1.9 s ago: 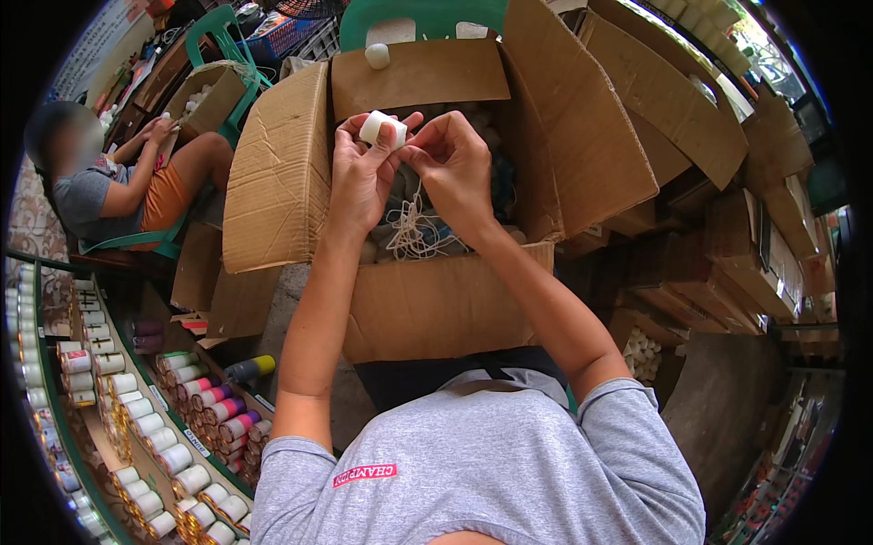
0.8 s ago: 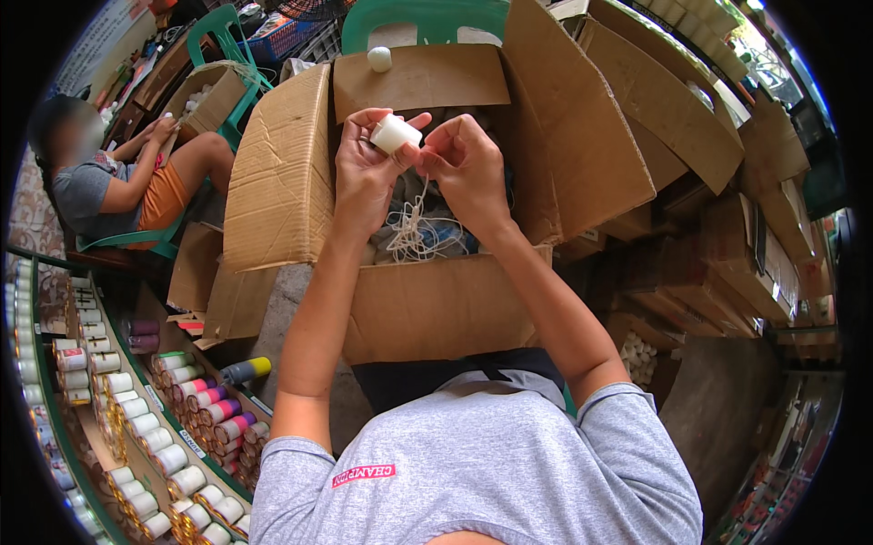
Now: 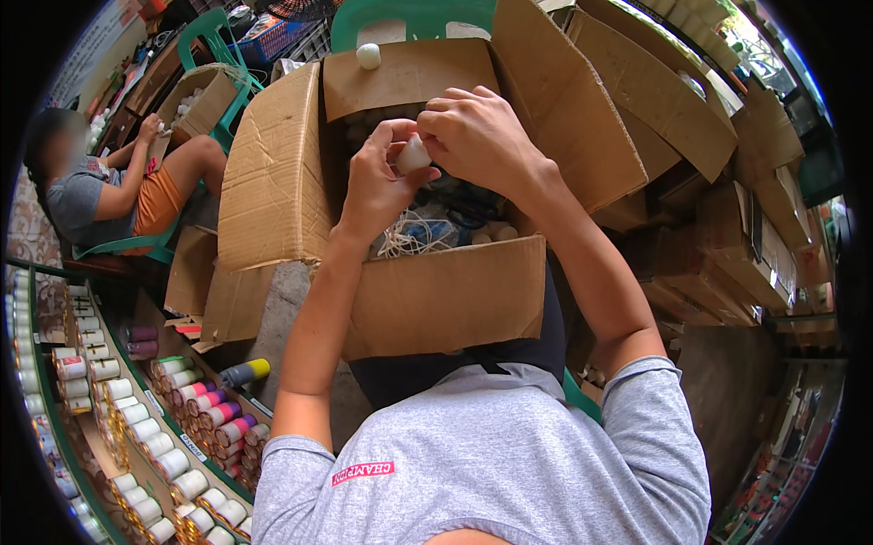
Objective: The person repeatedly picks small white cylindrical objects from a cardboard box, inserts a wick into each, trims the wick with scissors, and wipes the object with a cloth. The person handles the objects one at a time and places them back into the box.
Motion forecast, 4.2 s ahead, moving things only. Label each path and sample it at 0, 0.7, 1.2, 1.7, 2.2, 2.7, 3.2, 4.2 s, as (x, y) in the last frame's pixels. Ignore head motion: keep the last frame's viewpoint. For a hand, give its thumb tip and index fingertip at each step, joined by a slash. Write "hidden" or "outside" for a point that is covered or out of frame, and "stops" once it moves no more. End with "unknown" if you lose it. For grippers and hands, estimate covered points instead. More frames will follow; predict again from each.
small white candle: (412, 155) (397, 153) (397, 168) (388, 155) (377, 152) (380, 152) (393, 160) (370, 119)
tangled white wick string: (405, 237) (406, 227) (403, 225) (403, 226) (411, 222) (410, 225) (413, 229) (401, 211)
left hand: (439, 168)/(424, 130) (419, 143)/(427, 139) (406, 131)/(416, 140) (417, 140)/(411, 141) (409, 135)/(400, 141) (403, 138)/(402, 140) (423, 145)/(415, 149) (343, 111)/(377, 101)
right hand: (438, 141)/(435, 137) (454, 128)/(451, 120) (427, 152)/(431, 145) (427, 137)/(429, 133) (417, 134)/(416, 135) (415, 144)/(417, 140) (435, 151)/(440, 146) (402, 162)/(420, 160)

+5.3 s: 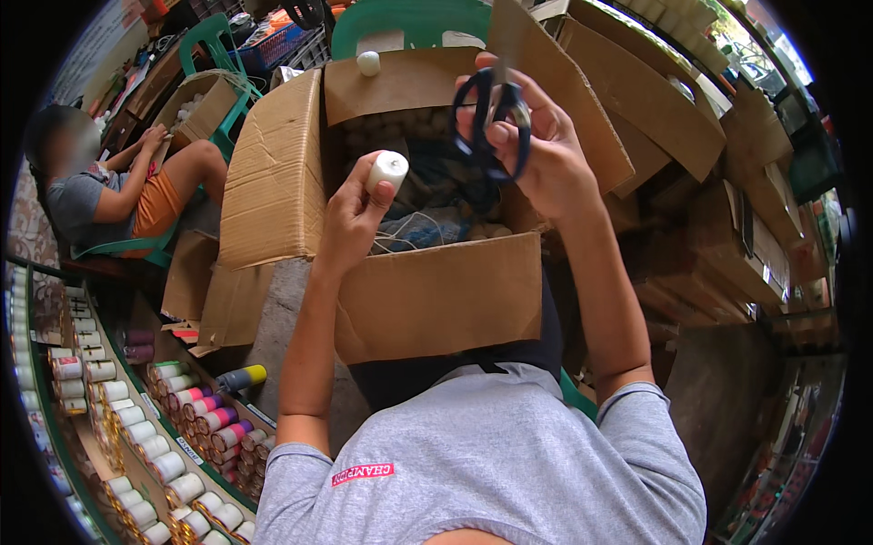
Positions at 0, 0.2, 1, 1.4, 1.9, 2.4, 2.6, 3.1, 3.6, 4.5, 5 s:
small white candle: (387, 173) (407, 177) (414, 192) (330, 137) (347, 142) (438, 184) (552, 259) hidden hidden hidden hidden
tangled white wick string: (405, 234) (414, 233) (427, 229) (377, 222) (379, 227) (424, 238) (426, 223) (417, 207) (415, 215) (437, 218) (414, 175)
blue-handled scissors: (496, 102) (483, 133) (502, 143) (470, 173) (407, 198) (446, 184) (460, 179) hidden hidden hidden hidden
left hand: (393, 177)/(390, 158) (412, 179)/(411, 165) (419, 192)/(418, 178) (336, 139)/(352, 123) (342, 155)/(347, 125) (445, 197)/(441, 170) (427, 180)/(431, 151) (391, 142)/(393, 116) (411, 165)/(403, 147) (427, 190)/(424, 185) (87, 171)/(96, 186)
right hand: (481, 131)/(478, 76) (480, 151)/(478, 89) (496, 171)/(489, 107) (480, 174)/(442, 169) (434, 166)/(387, 206) (454, 179)/(442, 161) (552, 251)/(531, 229) (613, 304)/(611, 300) (439, 164)/(445, 151) (454, 183)/(446, 182) (498, 162)/(488, 155)

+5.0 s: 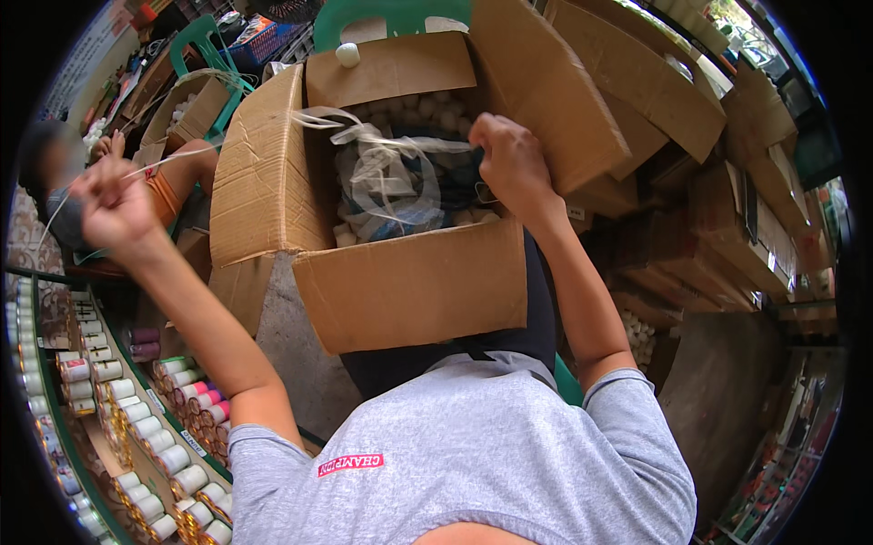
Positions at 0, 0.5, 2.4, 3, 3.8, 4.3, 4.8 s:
small white candle: hidden hidden (396, 91) (403, 97) (375, 101) stops
tangled white wick string: (382, 163) (426, 200) (453, 217) stops
blue and gray cloth: (409, 198) (409, 198) (430, 126) (414, 146) (412, 177) stops
left hand: (79, 185)/(88, 197) (393, 97)/(403, 104) (368, 84)/(395, 82) (419, 109)/(393, 87) (391, 113)/(373, 87) (392, 116)/(379, 86) (396, 116)/(389, 80)
right hand: (480, 145)/(469, 139) (430, 25)/(405, 35) (451, 69)/(441, 65) (423, 81)/(422, 87) (412, 88)/(423, 89) (416, 92)/(427, 92) (411, 92)/(417, 89)

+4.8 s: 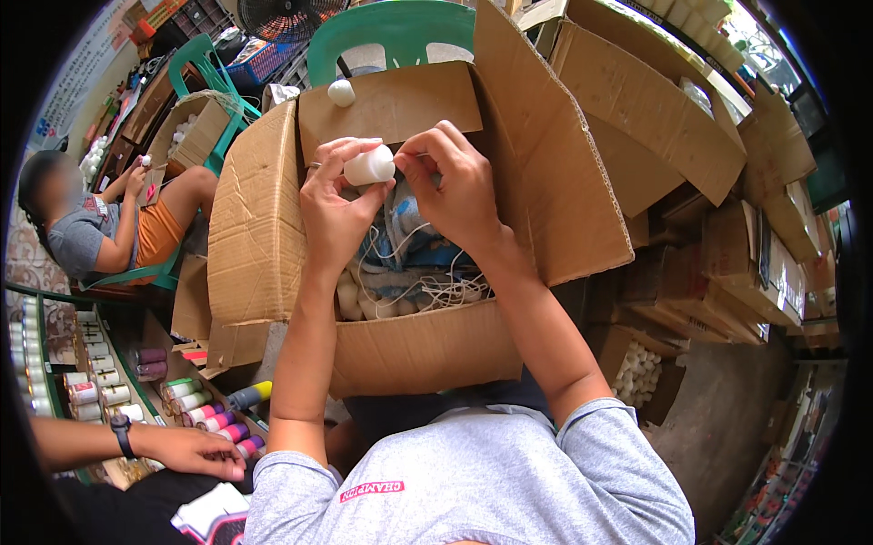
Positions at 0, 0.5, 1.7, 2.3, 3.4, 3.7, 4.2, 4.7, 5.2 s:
small white candle: (368, 166) (372, 160) (365, 198) (368, 190) (374, 192) (375, 190) (304, 143) (345, 154) (346, 206)
tangled white wick string: (447, 287) (449, 286) (445, 289) (448, 291) (446, 291) (446, 292) (446, 289) (397, 310) (418, 290)
left hand: (389, 179)/(378, 141) (385, 173)/(355, 133) (383, 167)/(385, 170) (387, 168)/(383, 169) (369, 154)/(375, 156) (358, 151)/(370, 153) (287, 143)/(318, 117) (340, 153)/(358, 127) (353, 208)/(353, 185)
right hand: (404, 155)/(410, 153) (403, 167)/(410, 151) (401, 171)/(402, 168) (401, 167)/(400, 161) (396, 170)/(403, 168) (387, 176)/(394, 169) (410, 198)/(402, 203) (465, 272)/(462, 251) (412, 199)/(419, 126)

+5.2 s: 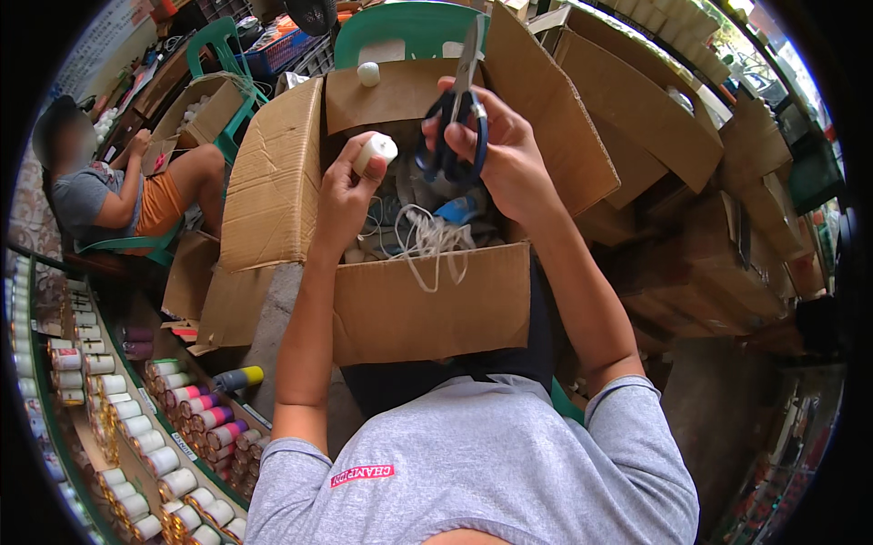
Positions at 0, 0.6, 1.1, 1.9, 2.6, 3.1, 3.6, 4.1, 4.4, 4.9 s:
small white candle: (375, 154) (391, 180) (387, 179) (346, 148) (458, 222) hidden hidden hidden hidden hidden
small white candle: hidden hidden hidden hidden hidden hidden hidden (370, 138) (388, 128) (422, 112)
tangled white wick string: (430, 238) (410, 235) (407, 234) (375, 233) (398, 241) (406, 243) (392, 250) (399, 239) stops
blue-handled scissors: (460, 112) (493, 110) (482, 117) (400, 204) (444, 206) (470, 207) hidden hidden hidden hidden
blue and gray cloth: (430, 207) (430, 207) (430, 207) (430, 207) (430, 207) (430, 207) (430, 207) (424, 123) (388, 135) (431, 129)
left hand: (383, 153)/(381, 140) (395, 184)/(400, 172) (392, 184)/(400, 169) (339, 156)/(347, 132) (455, 238)/(450, 202) (359, 175)/(356, 167) (358, 182)/(353, 174) (361, 122)/(376, 139) (377, 125)/(382, 134) (419, 132)/(408, 114)
right hand: (445, 132)/(451, 86) (469, 150)/(471, 96) (461, 155)/(470, 98) (422, 174)/(384, 206) (460, 222)/(456, 193) (615, 360)/(628, 359) (443, 178)/(438, 178) (425, 93)/(424, 85) (386, 125)/(385, 107) (445, 94)/(426, 91)

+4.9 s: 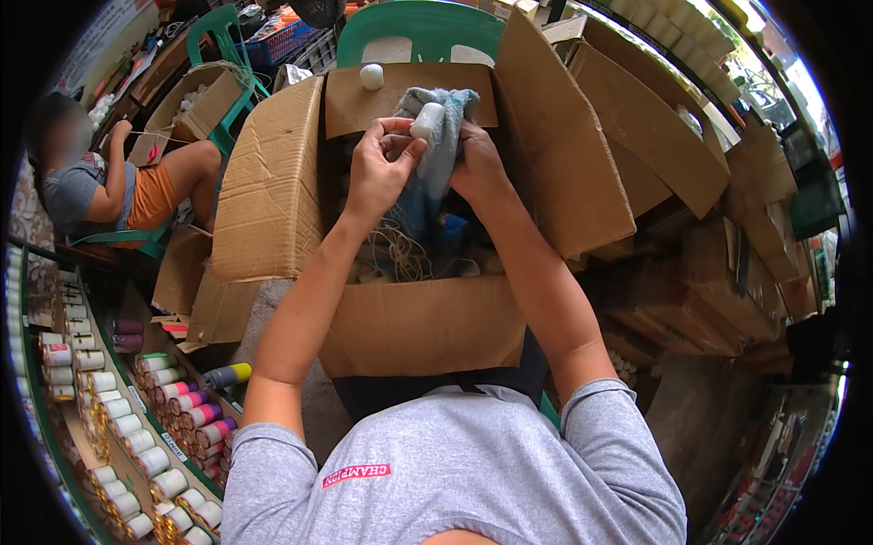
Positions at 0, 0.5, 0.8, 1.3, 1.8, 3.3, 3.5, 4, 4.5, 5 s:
small white candle: (427, 123) (459, 121) (419, 143) (388, 140) (400, 132) (393, 126) (382, 126) (386, 131) (384, 169) (363, 154)
blue and gray cloth: (436, 143) (450, 138) (436, 164) (412, 140) (435, 138) (425, 215) stops
left hand: (423, 145)/(412, 124) (449, 168)/(426, 143) (439, 162)/(417, 115) (409, 148)/(396, 124) (413, 141)/(408, 121) (409, 139)/(391, 111) (401, 141)/(380, 113) (400, 148)/(386, 119) (396, 138)/(405, 147) (343, 114)/(365, 132)
right hand: (453, 104)/(433, 100) (481, 97)/(461, 99) (442, 133)/(431, 118) (415, 118)/(411, 114) (429, 123)/(438, 107) (427, 125)/(426, 119) (437, 123)/(442, 115) (433, 127)/(433, 119) (427, 140)/(422, 135) (402, 154)/(413, 150)

